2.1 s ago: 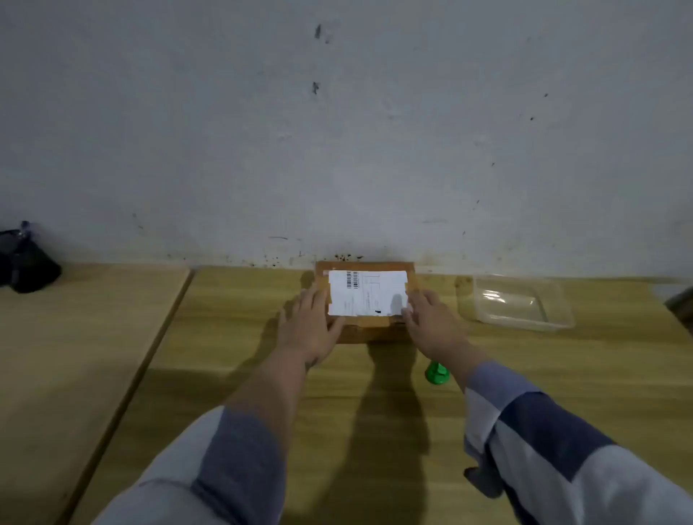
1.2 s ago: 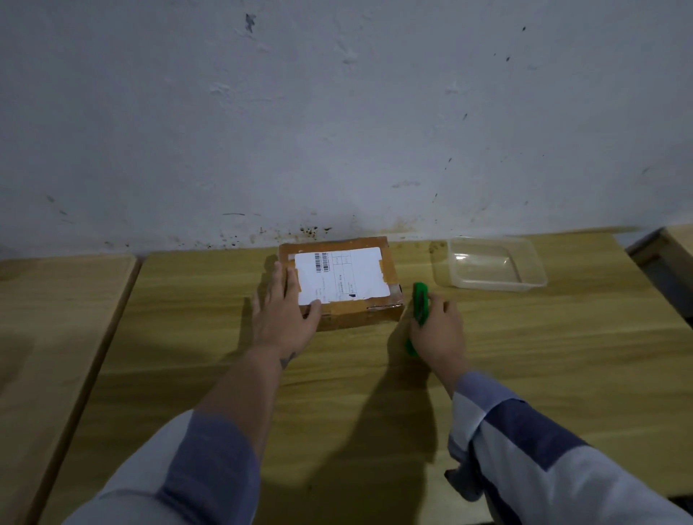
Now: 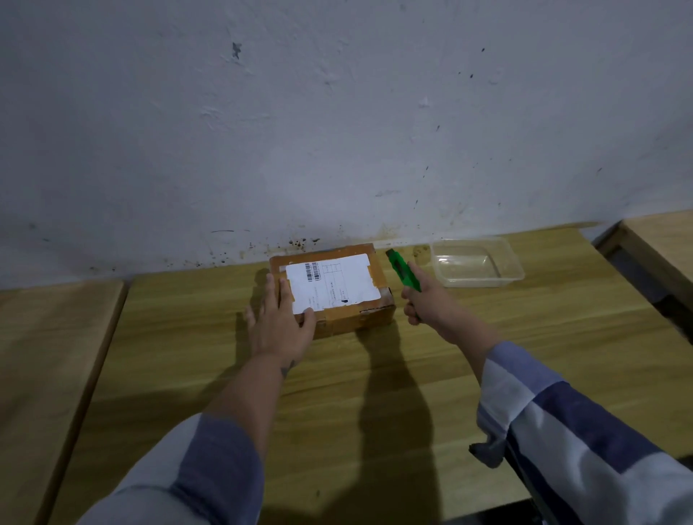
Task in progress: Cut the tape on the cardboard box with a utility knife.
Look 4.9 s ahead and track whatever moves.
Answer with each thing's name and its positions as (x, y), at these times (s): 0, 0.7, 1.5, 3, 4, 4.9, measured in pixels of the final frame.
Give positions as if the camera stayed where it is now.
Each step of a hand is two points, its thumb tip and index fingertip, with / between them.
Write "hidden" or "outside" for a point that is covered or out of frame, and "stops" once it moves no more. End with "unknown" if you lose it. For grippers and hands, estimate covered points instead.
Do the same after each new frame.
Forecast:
cardboard box with white label: (331, 289) (328, 285) (330, 282) (331, 288) (347, 338) (355, 324)
green utility knife: (407, 275) (398, 273) (393, 263) (411, 316) (394, 275) (399, 288)
left hand: (310, 304)/(281, 275) (351, 295)/(328, 261) (354, 296)/(331, 261) (355, 298)/(331, 265) (370, 331)/(359, 289) (375, 312)/(353, 277)
right hand: (405, 293)/(409, 259) (404, 283)/(405, 259) (403, 267)/(399, 248) (419, 330)/(416, 297) (389, 293)/(397, 260) (409, 297)/(406, 275)

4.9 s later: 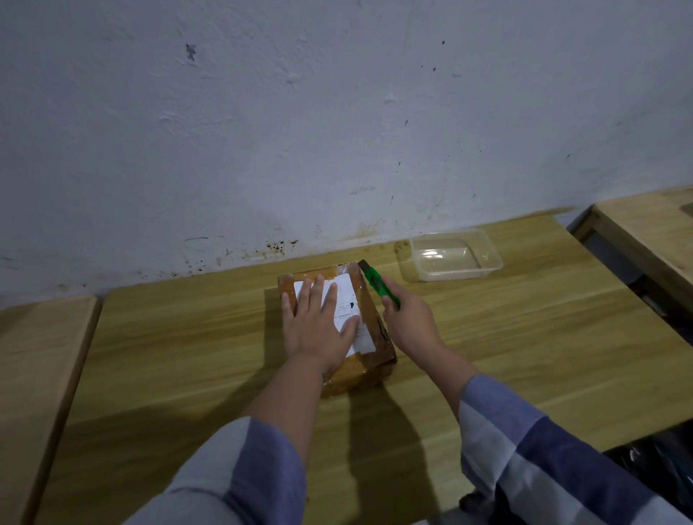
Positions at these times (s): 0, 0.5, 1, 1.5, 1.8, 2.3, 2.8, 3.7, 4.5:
cardboard box with white label: (337, 325) (334, 321) (332, 320) (333, 324) (335, 321) (332, 322) (339, 334) (342, 328) (352, 310)
green utility knife: (380, 286) (366, 275) (378, 304) (381, 320) (383, 322) (396, 350) (449, 366) (415, 282) (433, 301)
left hand: (355, 311)/(332, 277) (355, 306)/(329, 275) (354, 306)/(330, 275) (355, 309)/(330, 277) (354, 307)/(329, 276) (350, 309)/(325, 279) (358, 317)/(327, 288) (383, 375)/(373, 306) (410, 343)/(374, 286)
right hand: (388, 294)/(384, 272) (380, 291)/(367, 259) (388, 323)/(374, 291) (387, 342)/(376, 316) (401, 350)/(380, 307) (411, 369)/(395, 328) (455, 381)/(440, 339) (401, 303)/(415, 265) (441, 314)/(437, 287)

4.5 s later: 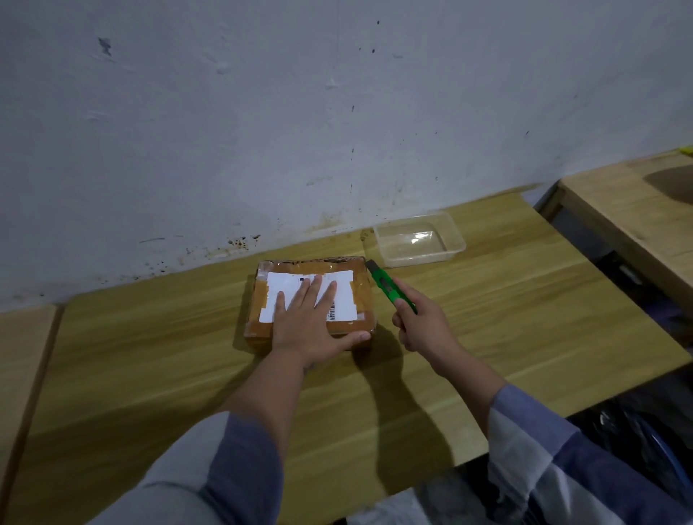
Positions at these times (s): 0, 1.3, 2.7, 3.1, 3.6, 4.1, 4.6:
cardboard box with white label: (311, 302) (310, 303) (311, 311) (302, 327) (301, 321) stops
green utility knife: (391, 288) (382, 302) (413, 339) (395, 327) (389, 309) (382, 304) (381, 301)
left hand: (368, 331)/(334, 276) (365, 327)/(331, 275) (370, 336)/(333, 284) (355, 331)/(326, 297) (337, 292)/(321, 269) stops
right hand: (398, 300)/(395, 274) (393, 317)/(385, 283) (424, 350)/(413, 319) (400, 337)/(394, 307) (395, 318)/(392, 290) (386, 312)/(383, 284) (393, 310)/(381, 285)

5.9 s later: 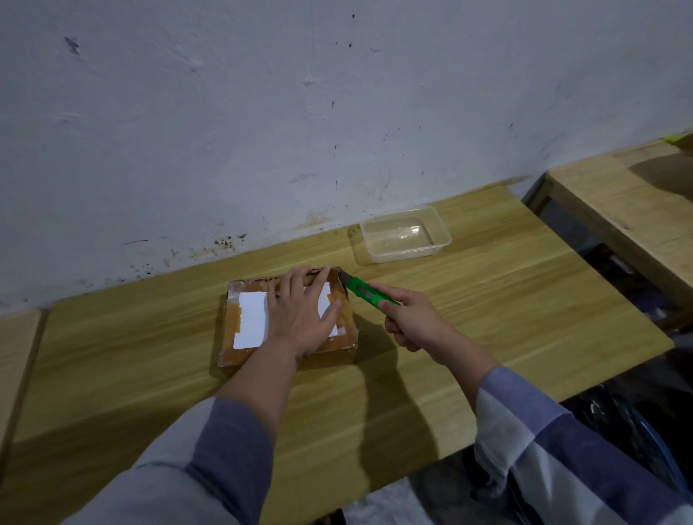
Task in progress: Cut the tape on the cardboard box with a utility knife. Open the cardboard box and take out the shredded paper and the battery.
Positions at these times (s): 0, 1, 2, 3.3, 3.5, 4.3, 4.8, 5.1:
cardboard box with white label: (288, 317) (289, 318) (289, 316) (288, 319) (284, 328) (265, 329) (267, 325) (273, 327)
green utility knife: (369, 293) (371, 296) (372, 311) (401, 347) (403, 320) (364, 288) (348, 275) (344, 265)
left hand: (336, 296)/(324, 264) (339, 286)/(334, 267) (338, 287)/(334, 261) (339, 293)/(332, 264) (335, 299)/(329, 270) (320, 299)/(315, 268) (319, 293)/(314, 265) (315, 296)/(305, 272)
right hand: (382, 299)/(370, 276) (383, 301)/(372, 279) (379, 322)/(371, 295) (411, 358)/(414, 332) (411, 330)/(400, 340) (363, 290)/(364, 284) (349, 278)/(356, 267) (335, 262)/(327, 255)

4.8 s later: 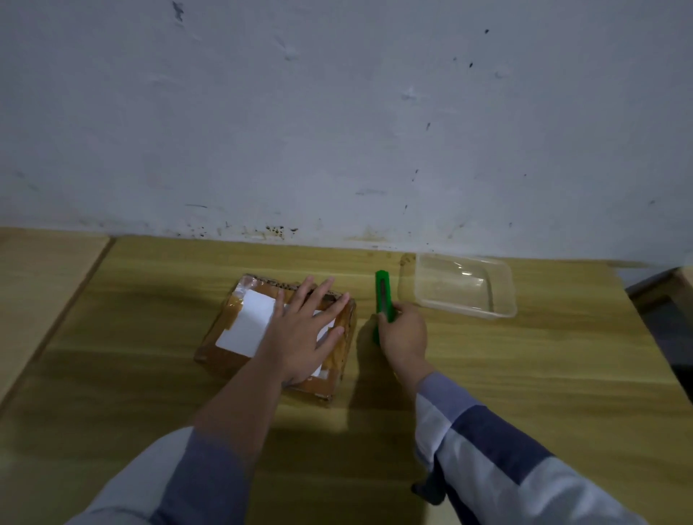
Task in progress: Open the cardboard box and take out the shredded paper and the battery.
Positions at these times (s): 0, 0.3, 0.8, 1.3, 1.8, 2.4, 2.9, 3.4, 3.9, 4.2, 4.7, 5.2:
cardboard box with white label: (278, 337) (283, 340) (284, 347) (252, 362) (229, 375) (245, 352) (277, 384) (269, 396) (255, 419) (259, 389) (281, 363) (269, 361)
left hand: (341, 324)/(348, 290) (337, 324)/(336, 293) (298, 328)/(278, 310) (252, 380)/(241, 338) (204, 422)/(106, 396) (174, 364)/(142, 327) (244, 411)/(195, 344) (240, 455)/(193, 360) (177, 377)/(180, 340) (184, 311)/(166, 278) (226, 309)/(222, 291) (271, 378)/(264, 321)
right hand: (382, 312)/(394, 302) (371, 293)/(366, 281) (347, 312)/(339, 303) (277, 400)/(289, 389) (290, 334)/(288, 309) (300, 338)/(302, 315) (324, 416)/(325, 377) (307, 430)/(304, 412) (305, 358)/(323, 329) (320, 297)/(338, 274) (322, 298)/(330, 278) (294, 367)/(289, 327)

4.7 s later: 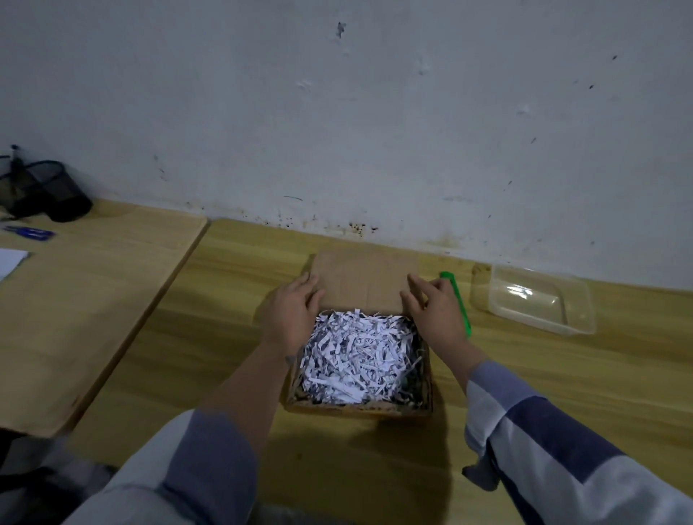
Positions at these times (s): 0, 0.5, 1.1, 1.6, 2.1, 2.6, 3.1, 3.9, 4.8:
bunch of white shredded paper: (360, 358) (363, 359) (363, 365) (410, 323) (544, 414) (547, 428) (580, 441) (566, 435) (572, 454)
bunch of green and red batteries: hidden hidden hidden hidden hidden hidden hidden (585, 422) (616, 378)
left hand: (321, 288)/(316, 273) (365, 352)/(357, 303) (342, 381)/(364, 324) (388, 338)/(417, 273) (523, 431)/(553, 364) (564, 435)/(561, 409) (557, 414)/(565, 391) (556, 401)/(556, 350) (632, 408)/(591, 356)
right hand: (406, 292)/(412, 275) (383, 347)/(380, 311) (367, 382)/(368, 323) (402, 354)/(422, 279) (554, 452)/(563, 376) (573, 445)/(556, 429) (635, 437)/(631, 421) (622, 404)/(612, 394) (618, 377)/(625, 360)

